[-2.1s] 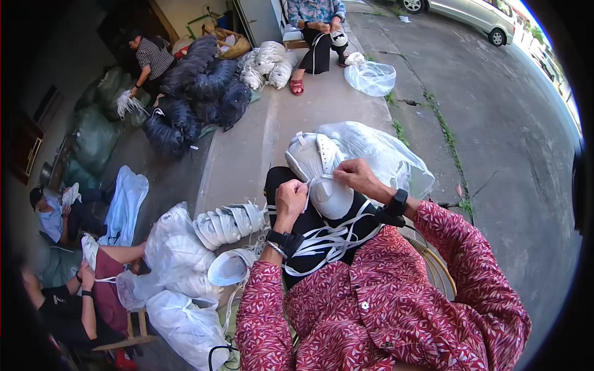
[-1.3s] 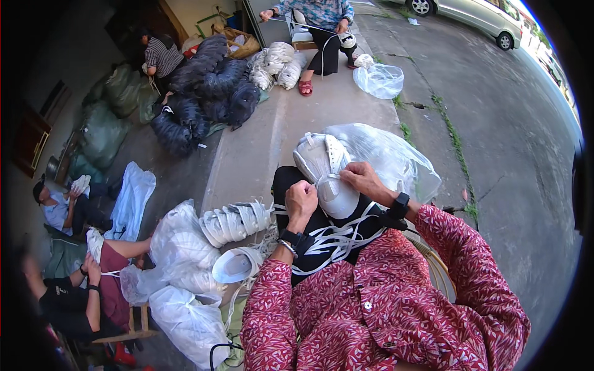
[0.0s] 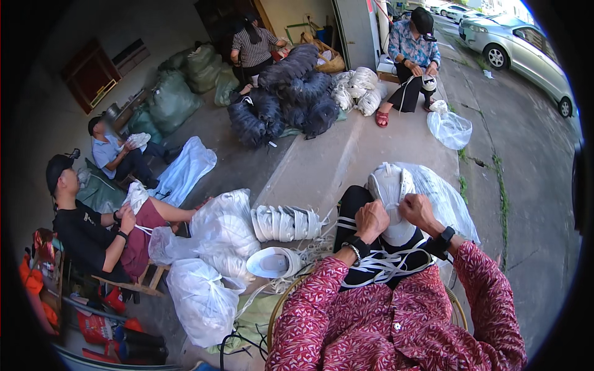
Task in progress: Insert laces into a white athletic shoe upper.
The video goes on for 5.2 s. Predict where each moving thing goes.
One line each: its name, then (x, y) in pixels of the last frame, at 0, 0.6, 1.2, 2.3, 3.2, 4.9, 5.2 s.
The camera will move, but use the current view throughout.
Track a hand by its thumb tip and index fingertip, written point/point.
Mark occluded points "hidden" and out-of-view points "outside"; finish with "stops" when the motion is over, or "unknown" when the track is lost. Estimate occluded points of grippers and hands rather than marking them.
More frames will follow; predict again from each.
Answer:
flat white shoelace: (394, 211) (394, 210) (394, 210) (394, 209) (382, 217) stops
right hand: (404, 203)/(407, 207) (406, 205)/(411, 209) (403, 203)/(408, 207) (404, 199)/(408, 200) (382, 207)/(381, 194) (386, 208)/(384, 202) (385, 208)/(382, 202)

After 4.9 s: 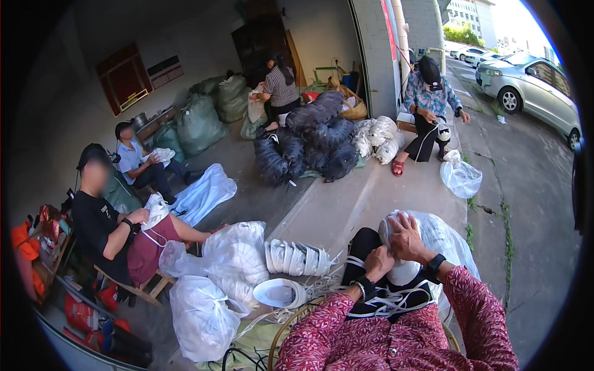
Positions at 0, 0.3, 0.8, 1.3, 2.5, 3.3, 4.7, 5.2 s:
flat white shoelace: (391, 259) (389, 257) (390, 257) (388, 256) (396, 254) (389, 246) (388, 257) (388, 257)
left hand: (391, 251)/(387, 252) (390, 249)/(385, 252) (389, 255)/(387, 253) (388, 254)/(384, 255) (397, 254)/(391, 254) (384, 249)/(386, 239) (384, 256)/(385, 250) (384, 256)/(384, 250)

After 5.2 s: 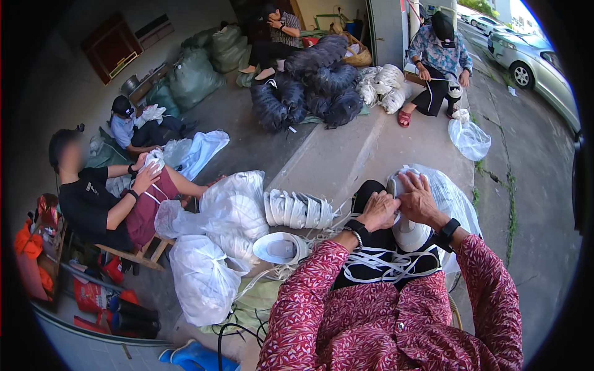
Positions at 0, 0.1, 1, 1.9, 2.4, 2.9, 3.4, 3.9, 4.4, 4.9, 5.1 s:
flat white shoelace: (397, 216) (397, 216) (401, 203) (398, 204) (415, 195) (389, 219) (415, 211) (419, 205) (419, 206) (416, 209) (414, 209)
left hand: (393, 215)/(393, 208) (394, 214)/(394, 207) (395, 214)/(398, 207) (395, 219)/(398, 213) (413, 202)/(414, 191) (457, 304)/(449, 300) (413, 212)/(416, 209) (416, 205)/(420, 202) (419, 209)/(420, 205) (414, 210)/(419, 210) (411, 211)/(417, 211)
right hand: (401, 207)/(400, 202) (402, 207)/(400, 203) (405, 208)/(403, 203) (406, 193)/(407, 191) (430, 181)/(428, 183) (420, 203)/(417, 197) (421, 212)/(423, 206) (428, 217)/(420, 206) (427, 220)/(422, 210) (425, 224)/(423, 216) (422, 223)/(419, 215)

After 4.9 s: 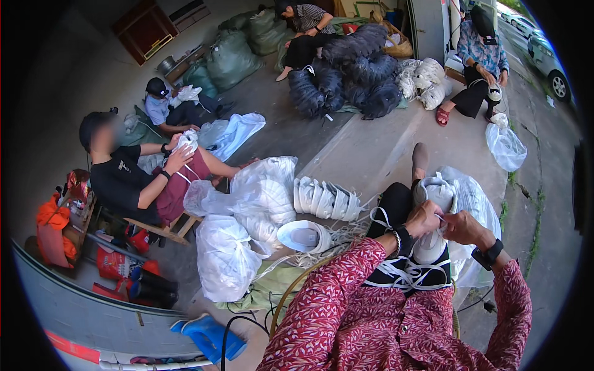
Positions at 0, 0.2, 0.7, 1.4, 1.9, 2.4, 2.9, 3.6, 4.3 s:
flat white shoelace: (439, 218) (437, 218) (437, 219) (436, 215) (438, 216) (443, 219) (440, 222) (436, 225) (420, 229)
left hand: (437, 219)/(442, 219) (434, 218)/(440, 219) (435, 218)/(442, 217) (434, 217)/(443, 213) (435, 217)/(440, 212) (440, 221)/(445, 219) (437, 225)/(436, 220) (436, 208)/(435, 208) (417, 204)/(415, 200)

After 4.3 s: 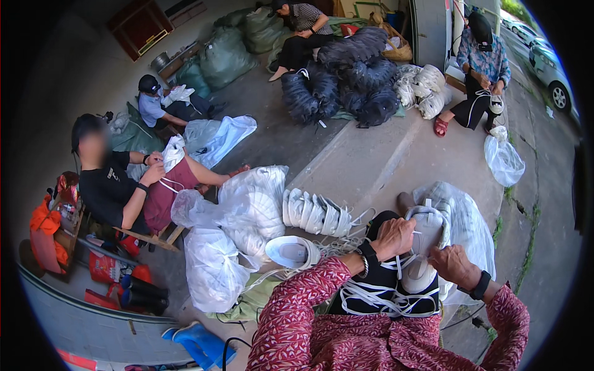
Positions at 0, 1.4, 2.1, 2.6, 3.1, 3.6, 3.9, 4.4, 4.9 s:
flat white shoelace: (411, 259) (434, 246) (435, 246) (433, 248) (420, 241) (400, 242) (400, 250) (406, 247) (406, 246)
left hand: (410, 233)/(408, 228) (426, 253)/(425, 257) (424, 254)/(422, 257) (428, 253)/(425, 248) (422, 240)/(427, 234) (413, 227)/(406, 222) (412, 234)/(405, 230) (417, 233)/(411, 229) (418, 234)/(411, 229)
right hand: (431, 263)/(438, 257) (430, 264)/(432, 261) (432, 260)/(435, 260) (433, 261)/(433, 260) (430, 255)/(433, 255) (429, 249)/(436, 239) (427, 253)/(436, 242) (433, 254)/(446, 237) (430, 252)/(435, 245)

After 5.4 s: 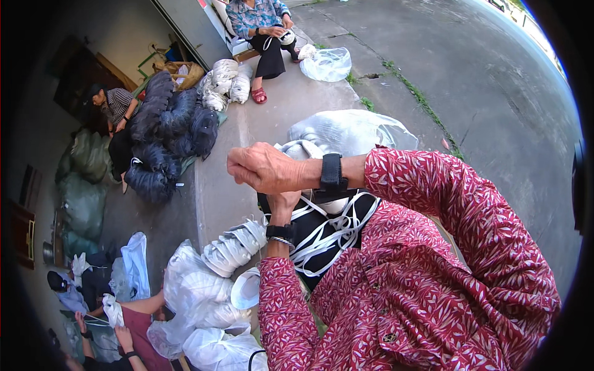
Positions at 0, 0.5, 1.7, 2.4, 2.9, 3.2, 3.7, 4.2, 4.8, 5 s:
flat white shoelace: (308, 201) (307, 184) (311, 185) (317, 171) (316, 180) (320, 167) (271, 132) (299, 121) (343, 183) (307, 177)
left hand: (295, 175)/(281, 163) (293, 185)/(288, 175) (308, 188)/(297, 164) (314, 173)/(310, 182) (304, 175)/(302, 186) (360, 207)/(356, 205) (367, 217)/(358, 193) (322, 185)/(314, 184) (385, 209)/(384, 221) (309, 179)/(327, 192)
right hand: (242, 165)/(248, 163) (310, 159)/(307, 161) (310, 180)/(309, 181) (324, 184)/(322, 186) (324, 181)/(327, 190) (302, 137)/(305, 150) (183, 44)/(182, 62) outside (298, 124)/(292, 128) (323, 177)/(306, 183)

